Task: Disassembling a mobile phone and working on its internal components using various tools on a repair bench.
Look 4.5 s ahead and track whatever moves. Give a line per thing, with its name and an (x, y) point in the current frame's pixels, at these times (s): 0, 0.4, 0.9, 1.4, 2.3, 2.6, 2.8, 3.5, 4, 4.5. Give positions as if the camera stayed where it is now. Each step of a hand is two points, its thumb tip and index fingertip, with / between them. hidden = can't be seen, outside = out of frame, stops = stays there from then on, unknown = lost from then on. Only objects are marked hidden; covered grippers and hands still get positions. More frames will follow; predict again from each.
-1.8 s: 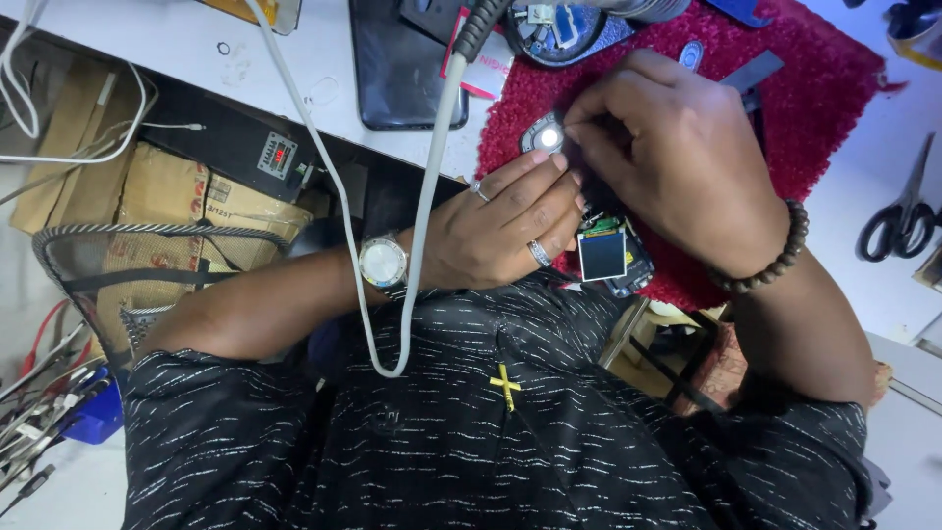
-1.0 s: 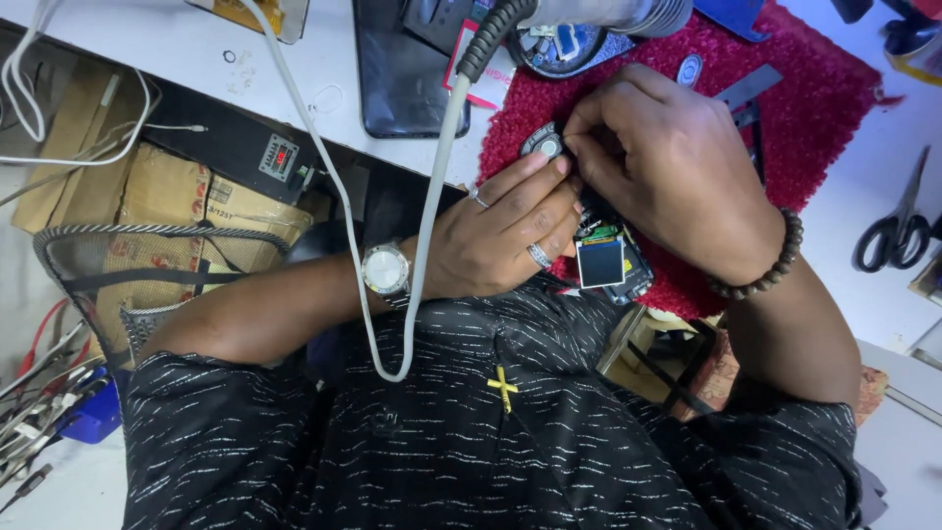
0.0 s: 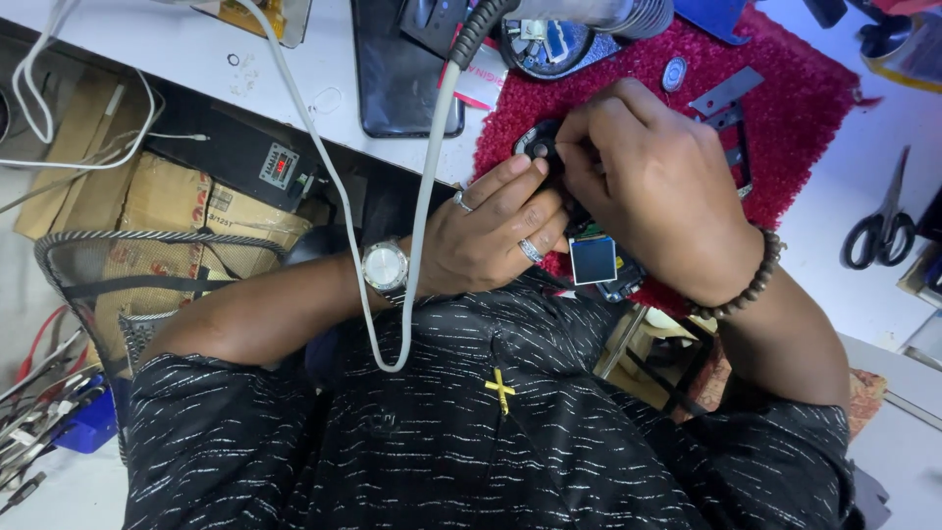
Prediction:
opened flip phone with loose screen: (580, 213) (580, 211) (580, 207) (596, 203) (597, 203) (597, 203) (597, 203) (597, 203) (585, 177) (597, 146)
small oval speaker with wires: (542, 149) (547, 143) (585, 131) (690, 133) (672, 213) (655, 230) (623, 282) (622, 311) (566, 311) (504, 283)
left hand: (572, 238)/(567, 205) (577, 242)/(571, 203) (586, 246)/(576, 200) (582, 224)/(573, 184) (420, 217)/(523, 233) (497, 266)/(537, 241) (536, 318)/(547, 298) (515, 338)/(530, 301) (462, 257)/(479, 241) (484, 248)/(471, 203)
right hand: (568, 138)/(582, 139) (582, 133)/(590, 134) (610, 119)/(623, 130) (689, 143)/(671, 151) (699, 203)/(707, 208) (683, 224)/(686, 228) (643, 275)/(649, 268) (648, 311)/(641, 312) (589, 307)/(580, 308) (527, 276)/(522, 276)

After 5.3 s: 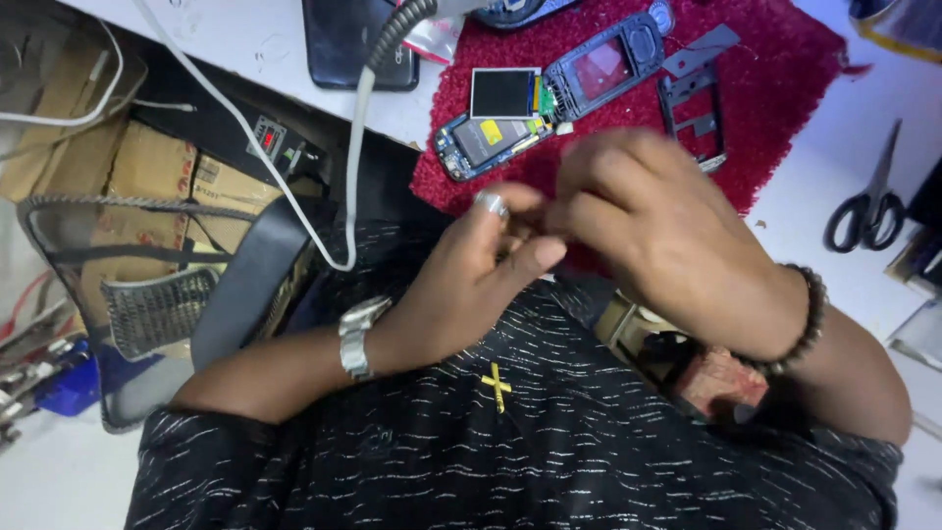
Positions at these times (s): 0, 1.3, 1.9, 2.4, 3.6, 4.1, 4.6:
left hand: (555, 253)/(543, 209) (554, 193)/(562, 156) (560, 188)/(553, 187) (559, 230)/(555, 217) unknown
right hand: (561, 231)/(567, 221) (572, 165)/(564, 173) (563, 204)/(558, 210) (572, 232)/(566, 227) (747, 366)/(724, 369) (819, 429)/(807, 419) (853, 175)/(853, 180)

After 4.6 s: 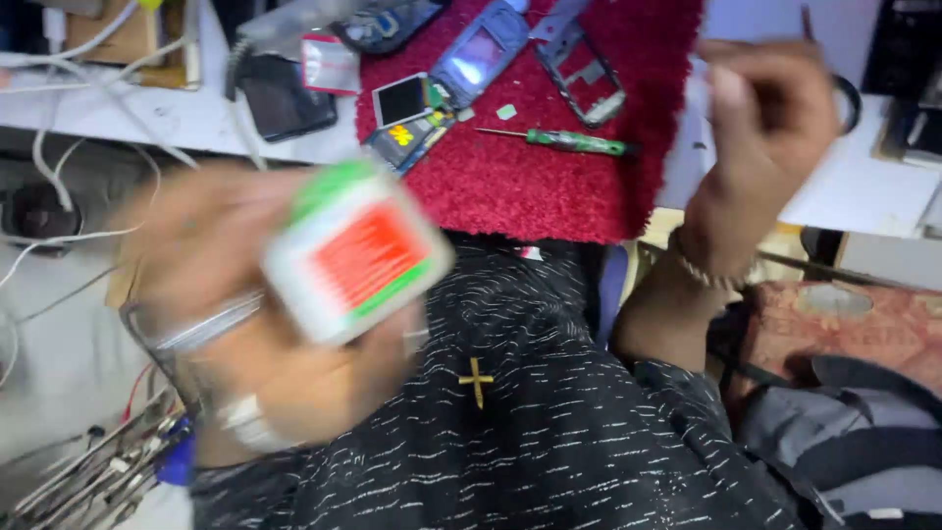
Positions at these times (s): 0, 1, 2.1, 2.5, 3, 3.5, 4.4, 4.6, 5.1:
square tub of yellow flux: hidden (520, 178) (619, 153) (559, 227) (529, 238) (528, 211) (510, 175) stops
square lid with red and green label: hidden (523, 170) (548, 195) (546, 184) stops
right hand: (692, 74)/(698, 78) (516, 213)/(554, 139) (585, 201)/(664, 110) (555, 285)/(592, 175) (637, 202)/(647, 129) (628, 79)/(635, 70) (522, 194)/(532, 188) (523, 189)/(536, 185) (519, 183)/(531, 179)

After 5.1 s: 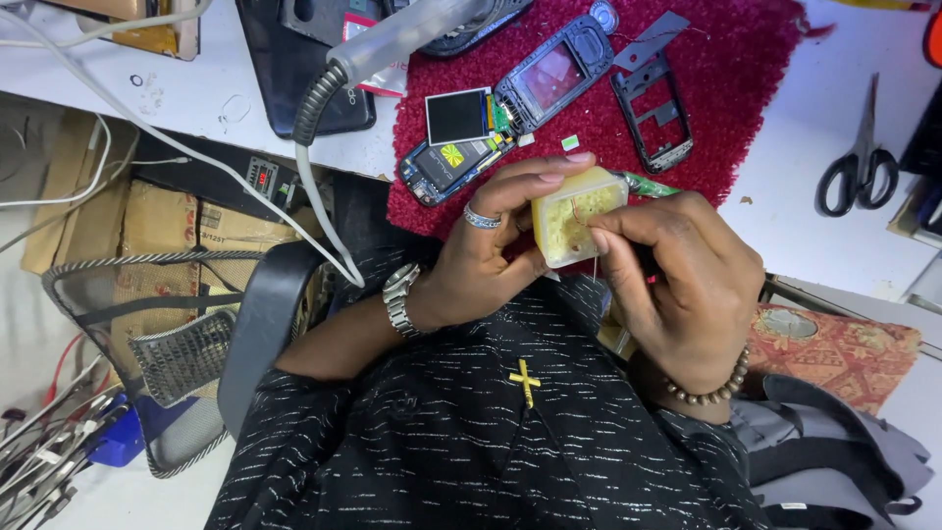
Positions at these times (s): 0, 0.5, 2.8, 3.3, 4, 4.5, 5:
opened flip phone with loose screen: (505, 110) (505, 110) (505, 110) (510, 102) (528, 109) stops
right hand: (592, 227)/(605, 223) (592, 218)/(602, 215) (702, 230)/(710, 227) (615, 160)/(621, 157) (572, 194)/(573, 190) (553, 203)/(554, 196) (508, 228)/(513, 211)

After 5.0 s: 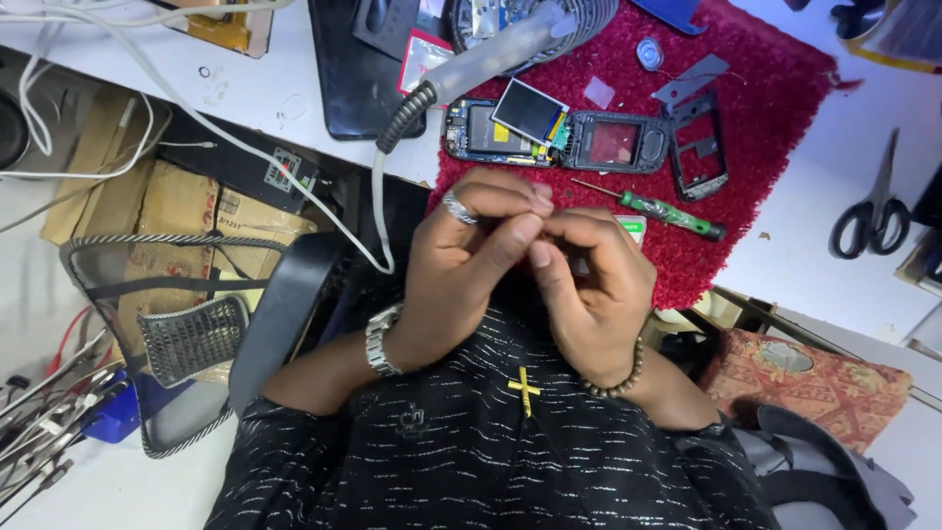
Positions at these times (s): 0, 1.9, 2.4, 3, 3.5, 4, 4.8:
left hand: (529, 220)/(535, 215) (569, 246)/(559, 247) (570, 231)/(564, 226) (553, 218)/(549, 210) (547, 207)/(543, 197) (554, 204)/(547, 192) (556, 213)/(547, 203)

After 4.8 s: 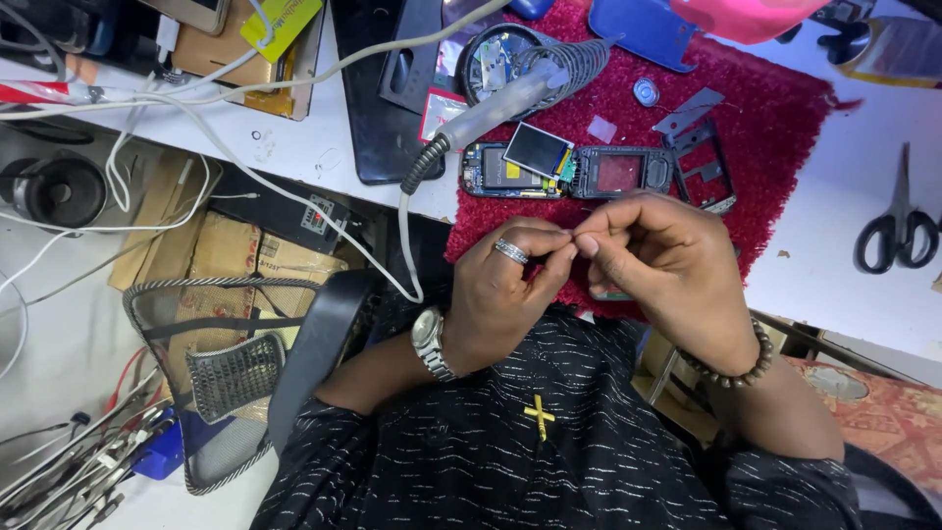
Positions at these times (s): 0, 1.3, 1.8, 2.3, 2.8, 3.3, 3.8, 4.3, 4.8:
opened flip phone with loose screen: (570, 171) (570, 171) (570, 171) (570, 171) (570, 171) (570, 171) (577, 174) (555, 186) (543, 188)
left hand: (572, 249)/(563, 240) (548, 252)/(548, 246) (563, 273)/(578, 252) (557, 251)/(560, 234) (564, 233)/(554, 227) (557, 228)/(546, 221) (557, 221)/(545, 210) (541, 223)/(531, 225) (536, 215)/(521, 220)
right hand: (580, 241)/(577, 236) (571, 255)/(572, 252) (579, 237)/(580, 240) (576, 237)/(580, 242) (576, 229)/(579, 231) (616, 196)/(622, 193) (578, 208)/(590, 138) (541, 229)/(567, 163) (543, 229)/(556, 162)

